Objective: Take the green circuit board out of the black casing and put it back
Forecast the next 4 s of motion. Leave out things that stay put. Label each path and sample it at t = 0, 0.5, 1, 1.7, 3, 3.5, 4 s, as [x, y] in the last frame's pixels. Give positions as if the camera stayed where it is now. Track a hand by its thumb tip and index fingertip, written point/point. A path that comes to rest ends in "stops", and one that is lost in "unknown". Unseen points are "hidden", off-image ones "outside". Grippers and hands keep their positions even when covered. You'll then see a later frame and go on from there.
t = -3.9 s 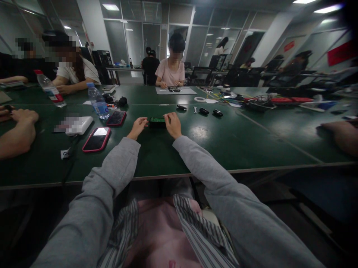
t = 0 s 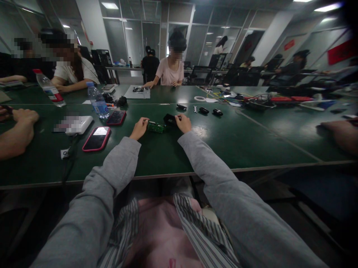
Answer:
green circuit board: [156, 127] [155, 125] [160, 119] [173, 113] hidden hidden hidden
black casing: [171, 120] [177, 121] [177, 121] [171, 121] hidden [279, 134] hidden
right hand: [176, 116]/[177, 117] [155, 131]/[155, 119] [159, 125]/[161, 116] [172, 116]/[175, 109] unknown

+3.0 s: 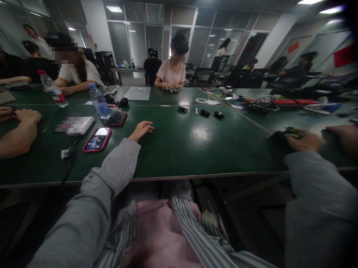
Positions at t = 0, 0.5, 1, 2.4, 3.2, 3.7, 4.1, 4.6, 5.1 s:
black casing: hidden [282, 138] hidden [153, 129] [154, 129] [151, 128] [151, 129] [152, 124] [149, 126]
left hand: [150, 126]/[152, 125] [150, 127]/[153, 125] [150, 126]/[152, 124] [148, 123]/[146, 124] [150, 123]/[149, 121] [146, 118]/[146, 117] [147, 117]/[147, 115] [147, 115]/[148, 115] [141, 115]/[154, 120]

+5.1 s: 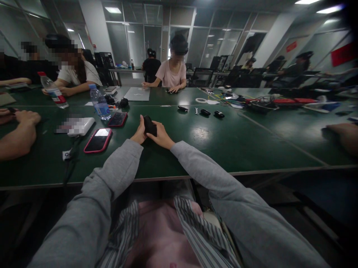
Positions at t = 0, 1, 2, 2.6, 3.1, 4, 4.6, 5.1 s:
green circuit board: [148, 127] [147, 130] [146, 125] [142, 124] [142, 123] [138, 122] [153, 113] [162, 115]
black casing: [150, 126] [153, 123] [161, 121] [160, 125] [160, 126] [159, 129] stops
left hand: [141, 115]/[154, 120] [142, 116]/[151, 120] [138, 115]/[147, 118] [133, 114]/[144, 116] [134, 113]/[146, 115] [129, 114]/[139, 115] [134, 103]/[148, 105] [139, 106]/[148, 106]
right hand: [147, 135]/[151, 122] [157, 123]/[159, 118] [165, 118]/[167, 118] [167, 121]/[167, 124] [168, 122]/[167, 125] [164, 118]/[161, 118] [151, 121]/[155, 104] [161, 107]/[159, 110]

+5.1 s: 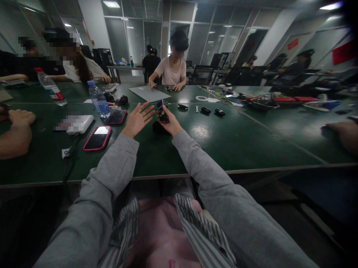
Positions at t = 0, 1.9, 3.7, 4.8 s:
green circuit board: [162, 112] hidden hidden [149, 127]
black casing: [159, 128] hidden [223, 125] [150, 130]
left hand: [139, 103]/[148, 103] [143, 115]/[145, 115] [147, 117]/[148, 116] [146, 115]/[145, 116]

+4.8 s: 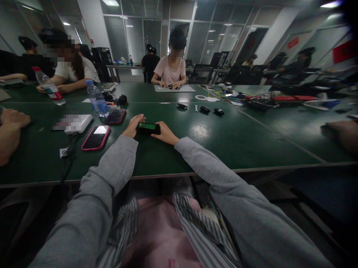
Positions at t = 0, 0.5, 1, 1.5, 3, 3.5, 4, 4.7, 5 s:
black casing: [149, 130] [153, 126] [153, 125] [156, 125] [155, 124] [152, 124] [151, 123] [156, 119] [157, 120]
left hand: [144, 114]/[143, 115] [148, 119]/[147, 119] [147, 119]/[146, 119] [147, 117]/[146, 115] [149, 116]/[147, 111] [144, 111]/[155, 118] [142, 111]/[156, 118] [140, 111]/[154, 119] [140, 112]/[152, 119]
right hand: [152, 136]/[154, 125] [155, 132]/[157, 122] [154, 131]/[157, 121] [155, 131]/[159, 121] [156, 126]/[158, 120] [152, 133]/[154, 120] [150, 130]/[153, 119] [156, 122]/[161, 117] [153, 127]/[160, 117]

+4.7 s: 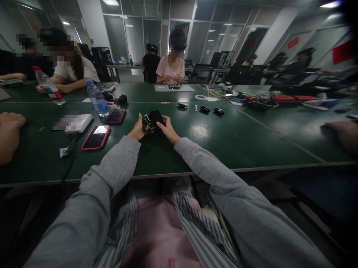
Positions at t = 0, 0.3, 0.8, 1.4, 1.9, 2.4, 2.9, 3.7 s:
green circuit board: [148, 124] [148, 124] [148, 122] [146, 121] [144, 121] [146, 116] [158, 112] [164, 110]
black casing: [157, 118] [157, 119] [160, 120] [162, 124] [166, 124] stops
left hand: [141, 111]/[154, 119] [140, 112]/[152, 118] [137, 110]/[151, 115] [134, 113]/[147, 114] [135, 112]/[145, 114] unknown
right hand: [156, 121]/[161, 116] [153, 127]/[161, 117] [164, 118]/[165, 118] [168, 120]/[167, 122] [177, 113]/[174, 110] [151, 129]/[143, 118] [158, 121]/[159, 106] [164, 116]/[167, 103]

